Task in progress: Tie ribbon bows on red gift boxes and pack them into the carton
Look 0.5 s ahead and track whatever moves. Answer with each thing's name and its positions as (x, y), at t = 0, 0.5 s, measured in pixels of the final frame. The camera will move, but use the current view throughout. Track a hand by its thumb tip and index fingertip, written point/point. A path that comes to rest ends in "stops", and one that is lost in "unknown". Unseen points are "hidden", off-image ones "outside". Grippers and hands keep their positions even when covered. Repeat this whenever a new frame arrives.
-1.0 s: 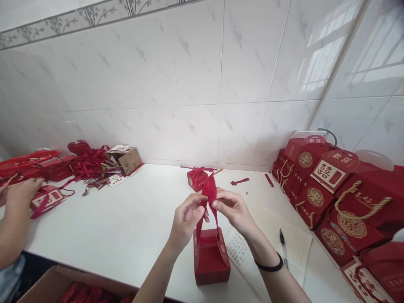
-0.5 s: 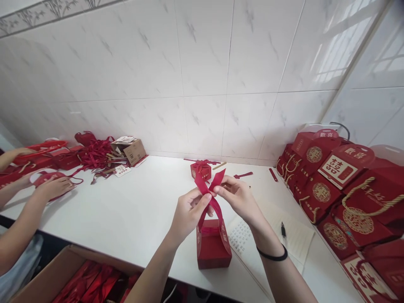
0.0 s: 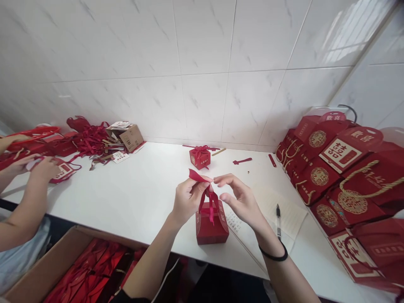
red satin ribbon: (208, 190) (211, 200)
left hand: (206, 179)/(211, 181) (208, 201)/(218, 204)

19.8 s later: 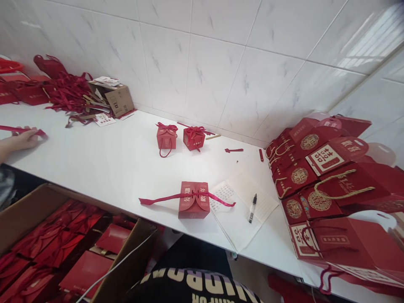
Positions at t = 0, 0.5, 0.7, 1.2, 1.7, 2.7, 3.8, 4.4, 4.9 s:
red gift box with gold lettering: (194, 199) (194, 199) (194, 199) (194, 199) (194, 199) (195, 200) (196, 206) stops
red satin ribbon: (193, 194) (193, 194) (193, 194) (191, 193) (192, 195) (194, 196) (200, 172) (203, 172) (205, 172)

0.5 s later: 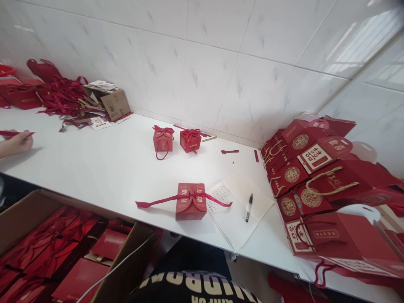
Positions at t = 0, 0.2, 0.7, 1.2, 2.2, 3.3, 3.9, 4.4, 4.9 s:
red gift box with gold lettering: (191, 201) (191, 201) (191, 201) (191, 201) (192, 202) (193, 208) (194, 210) (196, 211) (200, 216)
red satin ribbon: (189, 196) (189, 196) (188, 195) (189, 197) (191, 198) (196, 174) (199, 174) (201, 173) (204, 178)

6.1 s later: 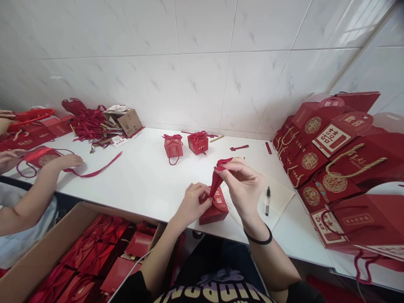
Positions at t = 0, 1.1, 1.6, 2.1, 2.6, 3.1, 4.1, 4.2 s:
red satin ribbon: (215, 181) (216, 178) (215, 180) (219, 198) (216, 203) (216, 205) (214, 200) (214, 198)
left hand: (210, 198)/(210, 200) (213, 203)/(211, 206) (215, 202)/(217, 201) (192, 194)/(194, 192) (193, 204)/(194, 203) (200, 203)/(193, 213) (203, 207)/(204, 209) (205, 204)/(208, 206)
right hand: (218, 168)/(218, 170) (217, 166)/(217, 162) (220, 164)/(221, 166) (269, 179)/(265, 176) (239, 193)/(237, 200) (230, 201)/(235, 208) (218, 196)/(215, 198) (217, 198)/(213, 199)

